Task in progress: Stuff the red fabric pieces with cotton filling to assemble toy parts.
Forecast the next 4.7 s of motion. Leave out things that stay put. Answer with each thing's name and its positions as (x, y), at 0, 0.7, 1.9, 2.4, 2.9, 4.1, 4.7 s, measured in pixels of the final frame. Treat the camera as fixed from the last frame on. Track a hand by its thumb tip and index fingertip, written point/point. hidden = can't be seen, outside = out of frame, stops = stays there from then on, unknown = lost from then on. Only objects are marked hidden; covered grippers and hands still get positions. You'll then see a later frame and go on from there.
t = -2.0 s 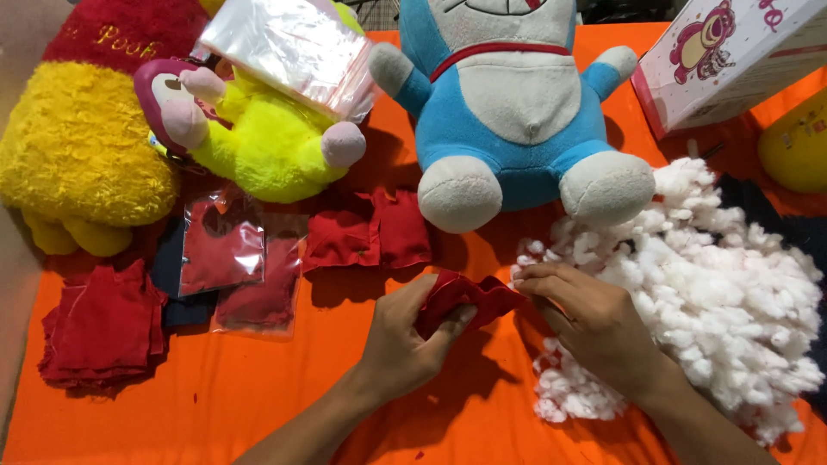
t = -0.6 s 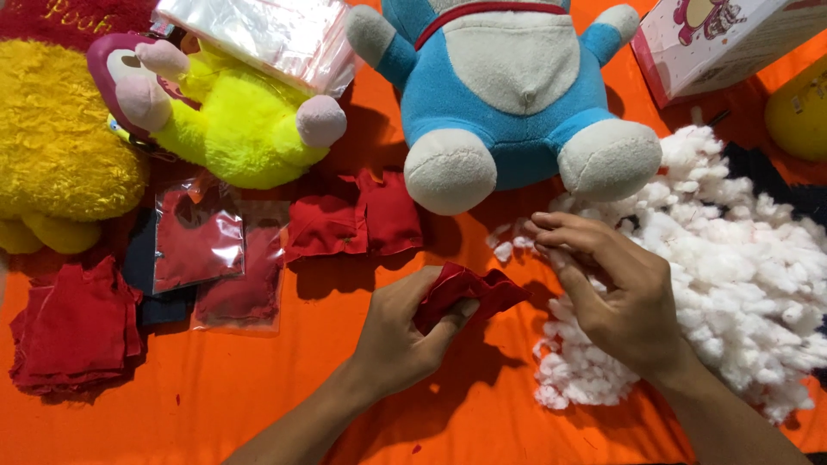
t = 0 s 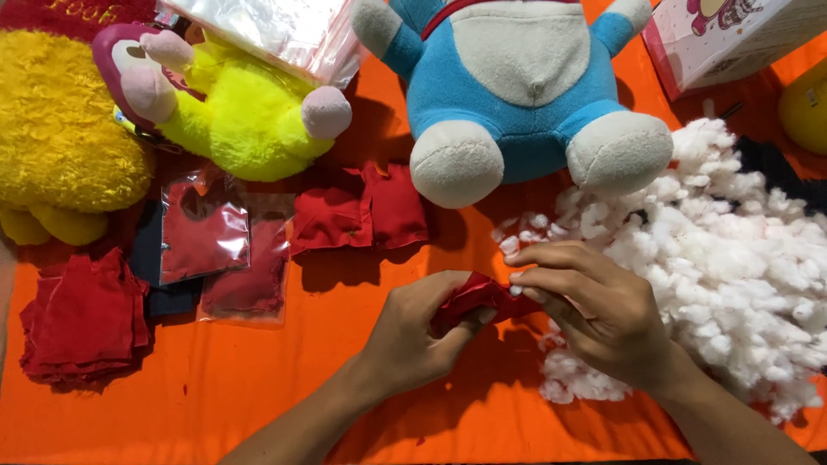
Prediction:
red fabric pouch: (476, 301) (482, 315) (480, 302) (476, 298) (480, 298) (488, 314) (488, 304)
left hand: (489, 313)/(490, 288) (495, 328)/(501, 296) (486, 313)/(480, 296) (481, 305)/(473, 295) (486, 306)/(481, 295) (483, 328)/(496, 292) (489, 318)/(487, 291)
right hand: (534, 293)/(514, 277) (522, 323)/(517, 316) (519, 292)/(509, 258) (535, 278)/(522, 257) (552, 269)/(538, 252) (515, 332)/(514, 315) (541, 296)/(510, 252)

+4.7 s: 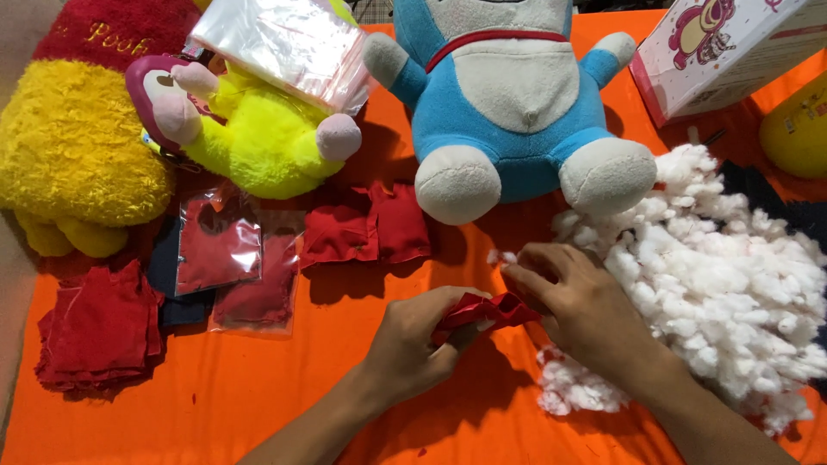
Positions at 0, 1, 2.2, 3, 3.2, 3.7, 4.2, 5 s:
red fabric pouch: (485, 313) (487, 315) (484, 330) (485, 333) (489, 331) (487, 329) (496, 330) (488, 325)
left hand: (486, 326)/(484, 300) (487, 328)/(485, 304) (495, 345)/(496, 310) (491, 339)/(498, 313) (493, 340)/(500, 311) (496, 344)/(495, 321) (499, 345)/(498, 325) (494, 345)/(490, 324)
right hand: (537, 308)/(507, 265) (529, 290)/(526, 272) (525, 333)/(512, 320) (516, 351)/(513, 328) (507, 352)/(504, 338) (520, 353)/(503, 331) (511, 347)/(510, 342) (505, 354)/(488, 336)

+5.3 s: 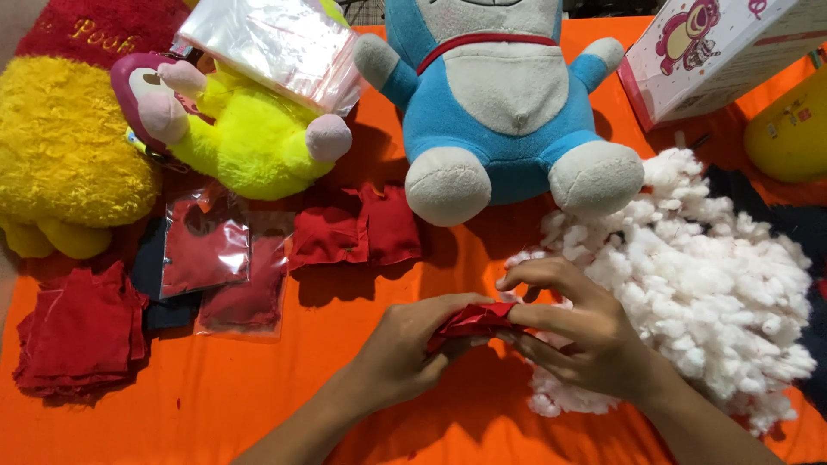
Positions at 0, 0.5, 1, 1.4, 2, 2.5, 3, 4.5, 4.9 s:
red fabric pouch: (476, 320) (481, 319) (481, 322) (466, 295) (471, 303) (475, 303) (478, 308) (454, 282) (462, 287)
small white cotton tuft: hidden hidden hidden (533, 289) (516, 300) hidden hidden hidden hidden
left hand: (479, 340)/(489, 299) (469, 333)/(488, 300) (468, 335)/(489, 303) (467, 313)/(470, 279) (471, 322)/(483, 286) (477, 325)/(483, 286) (468, 327)/(484, 288) (461, 295)/(454, 267) (469, 300)/(464, 275)
right hand: (504, 336)/(501, 313) (503, 334)/(505, 312) (518, 338)/(508, 341) (545, 292)/(546, 276) (531, 300)/(544, 282) (506, 320)/(506, 284) (510, 323)/(499, 307) (510, 321)/(509, 292) (526, 296)/(514, 268)

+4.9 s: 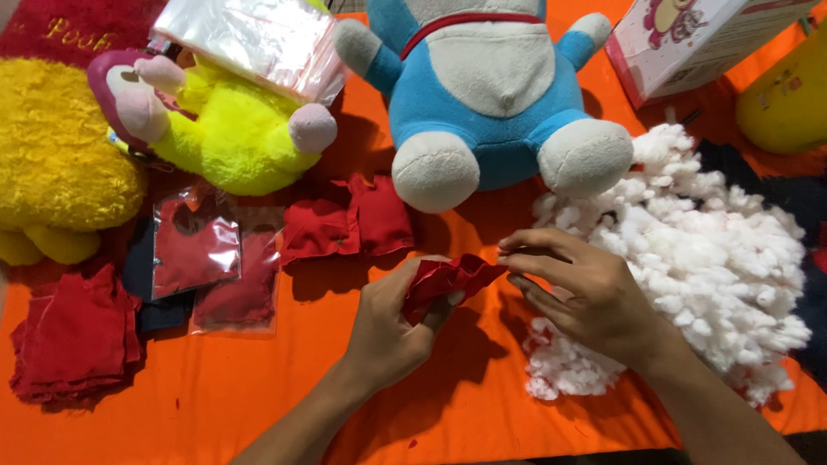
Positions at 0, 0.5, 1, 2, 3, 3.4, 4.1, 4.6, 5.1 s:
red fabric pouch: (451, 280) (476, 313) (467, 312) (469, 312) (470, 316) (476, 319) (471, 321) (481, 328) (484, 328)
left hand: (458, 292)/(453, 268) (492, 330)/(493, 298) (478, 327)/(487, 294) (476, 330)/(482, 296) (484, 335)/(480, 293) (481, 328)/(481, 297) (487, 339)/(484, 307) (484, 334)/(485, 316) (486, 337)/(475, 310)
right hand: (516, 286)/(503, 258) (509, 316)/(503, 298) (494, 335)/(488, 308) (501, 320)/(500, 301) (504, 330)/(505, 311) (495, 334)/(499, 316) (506, 343)/(502, 314) (490, 366)/(476, 337) (491, 365)/(482, 352)

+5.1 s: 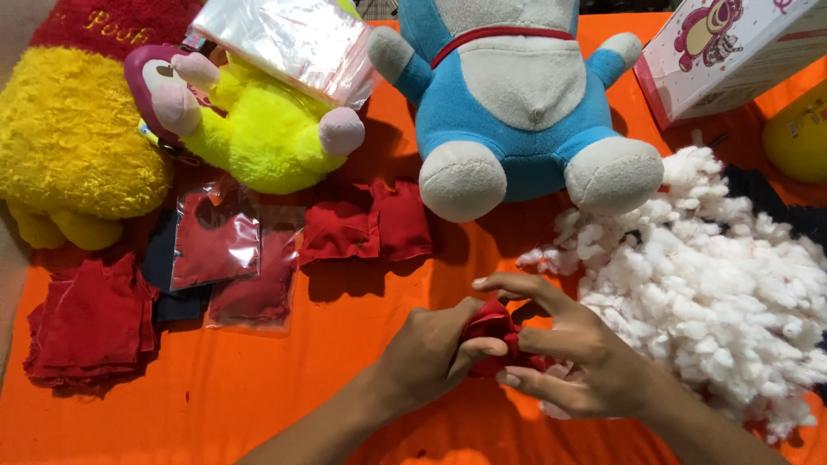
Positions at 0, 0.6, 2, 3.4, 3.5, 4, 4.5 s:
red fabric pouch: (496, 337) (491, 324) (479, 303) (480, 306) (479, 307) (478, 302) (489, 309)
left hand: (498, 346)/(487, 319) (492, 339)/(490, 308) (471, 321)/(466, 288) (478, 319)/(478, 290) (477, 316)/(477, 294) (478, 317)/(477, 290) (490, 322)/(488, 294)
right hand: (502, 374)/(493, 360) (516, 352)/(514, 324) (555, 298)/(552, 262) (514, 310)/(505, 284) (515, 305)/(506, 285) (528, 291)/(513, 270) (507, 309)/(504, 278)

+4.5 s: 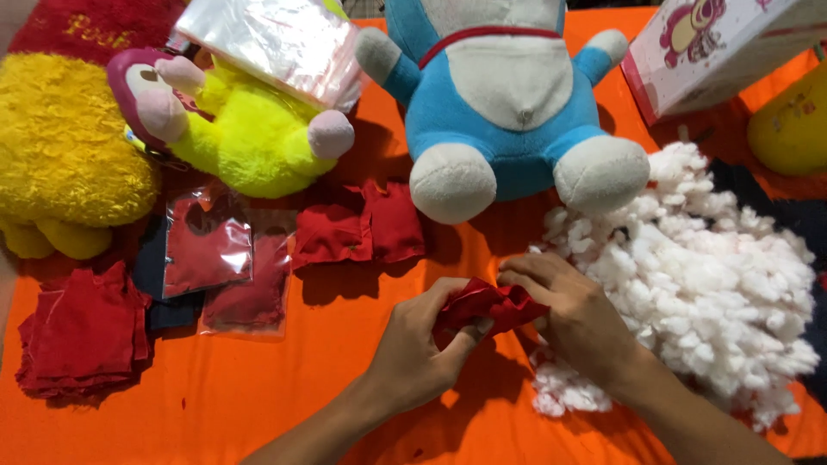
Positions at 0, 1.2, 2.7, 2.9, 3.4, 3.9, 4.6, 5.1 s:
red fabric pouch: (488, 309) (476, 297) (486, 306) (483, 324) (498, 331) (485, 325) stops
left hand: (489, 321)/(487, 293) (476, 311)/(476, 288) (482, 325)/(482, 292) (485, 338)/(494, 301) (479, 347)/(499, 314) (483, 339)/(489, 305) (484, 345)/(491, 304) (483, 338)/(489, 300)
right hand: (506, 307)/(502, 275) (538, 279)/(540, 263) (532, 292)/(526, 276) (522, 319)/(515, 304) (528, 320)/(522, 300) (521, 353)/(508, 320) (515, 343)/(499, 326) (505, 343)/(504, 313)

